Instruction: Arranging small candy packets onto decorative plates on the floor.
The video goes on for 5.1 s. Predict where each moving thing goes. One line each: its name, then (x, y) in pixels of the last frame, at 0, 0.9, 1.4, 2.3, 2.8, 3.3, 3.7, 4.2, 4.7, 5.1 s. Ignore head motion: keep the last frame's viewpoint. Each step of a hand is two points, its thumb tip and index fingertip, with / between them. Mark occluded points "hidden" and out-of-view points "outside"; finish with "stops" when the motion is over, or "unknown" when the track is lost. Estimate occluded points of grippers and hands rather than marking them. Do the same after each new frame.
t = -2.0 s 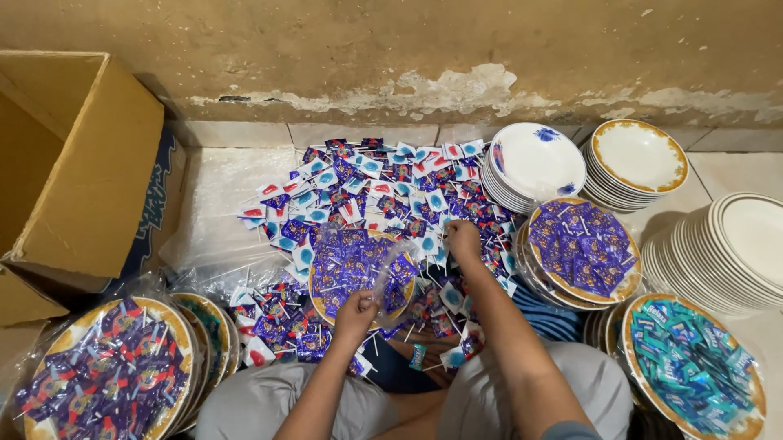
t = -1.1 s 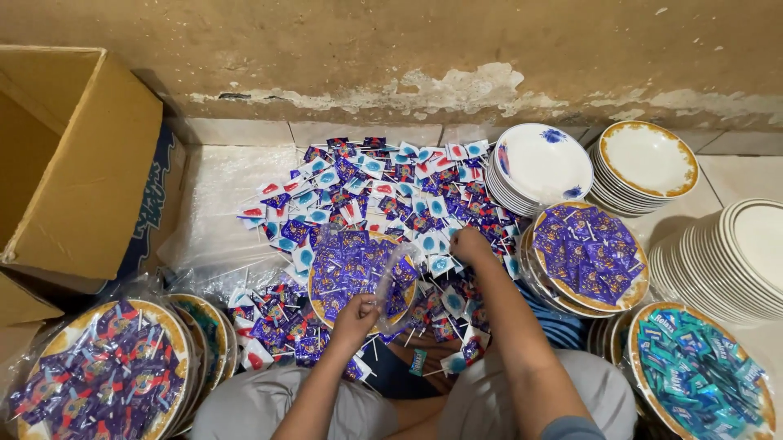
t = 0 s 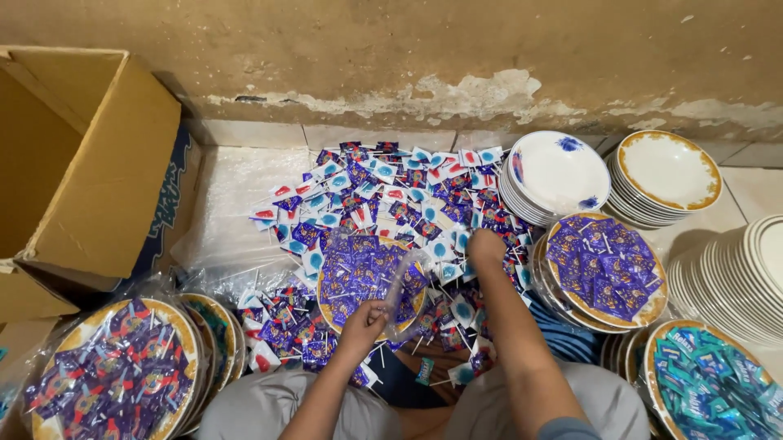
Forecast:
gold-rimmed plate of purple candy packets: (369, 284) (369, 284) (369, 284) (358, 267) (374, 275) stops
clear plastic bag: (384, 285) (376, 285) (379, 276) (364, 276) (371, 280) (383, 294) (382, 299) (381, 307) (383, 316) (388, 325)
left hand: (386, 317)/(390, 307) (391, 331)/(387, 308) (391, 330)/(379, 312) (356, 308)/(350, 305) (353, 308)/(352, 302) (349, 311)/(342, 311) (344, 329)/(344, 325) (347, 339)/(340, 323) (327, 350)/(327, 352) (357, 364)/(347, 348)
right hand: (478, 244)/(475, 249) (400, 292)/(402, 295) (419, 279)/(414, 255) (379, 304)/(405, 247) (413, 274)/(419, 271) (423, 307)/(430, 304) (433, 314)/(431, 306) (440, 312)/(433, 301) (454, 322)/(450, 316) (462, 325)/(457, 325)

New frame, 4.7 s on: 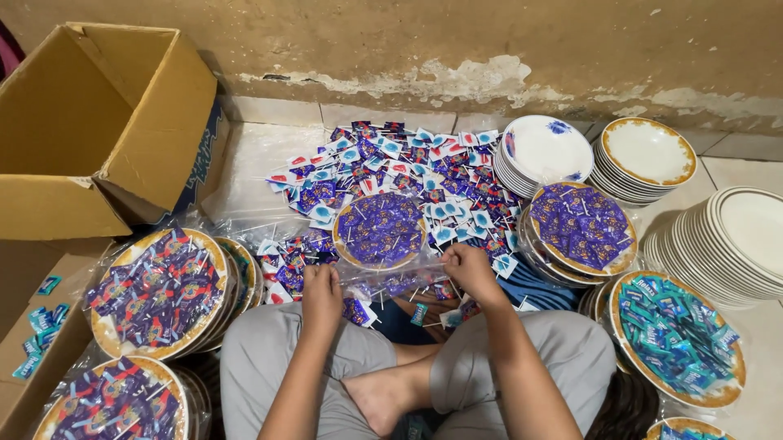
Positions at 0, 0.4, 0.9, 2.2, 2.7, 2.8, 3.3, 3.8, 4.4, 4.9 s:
gold-rimmed plate of purple candy packets: (380, 231) (380, 231) (382, 232) (424, 194) (367, 217) (352, 213) (377, 221) (381, 227) (393, 240) (392, 244)
clear plastic bag: (384, 258) (388, 269) (393, 271) (418, 241) (386, 241) (375, 234) (380, 223) (382, 224) (395, 236) (393, 241)
left hand: (334, 283)/(334, 283) (360, 301)/(351, 291) (375, 276)/(363, 262) (367, 231)/(372, 227) (325, 239)/(342, 236) (312, 240)/(329, 235) (333, 237)/(350, 238) (332, 240)/(353, 234) (350, 249)/(352, 245) (353, 253)/(356, 251)
right hand: (446, 268)/(443, 264) (453, 269)/(449, 272) (418, 237)/(420, 245) (462, 220)/(469, 223) (414, 231)/(415, 226) (401, 253)/(403, 233) (414, 228)/(405, 231) (422, 227)/(407, 228) (428, 243)/(419, 243) (418, 248)/(425, 243)

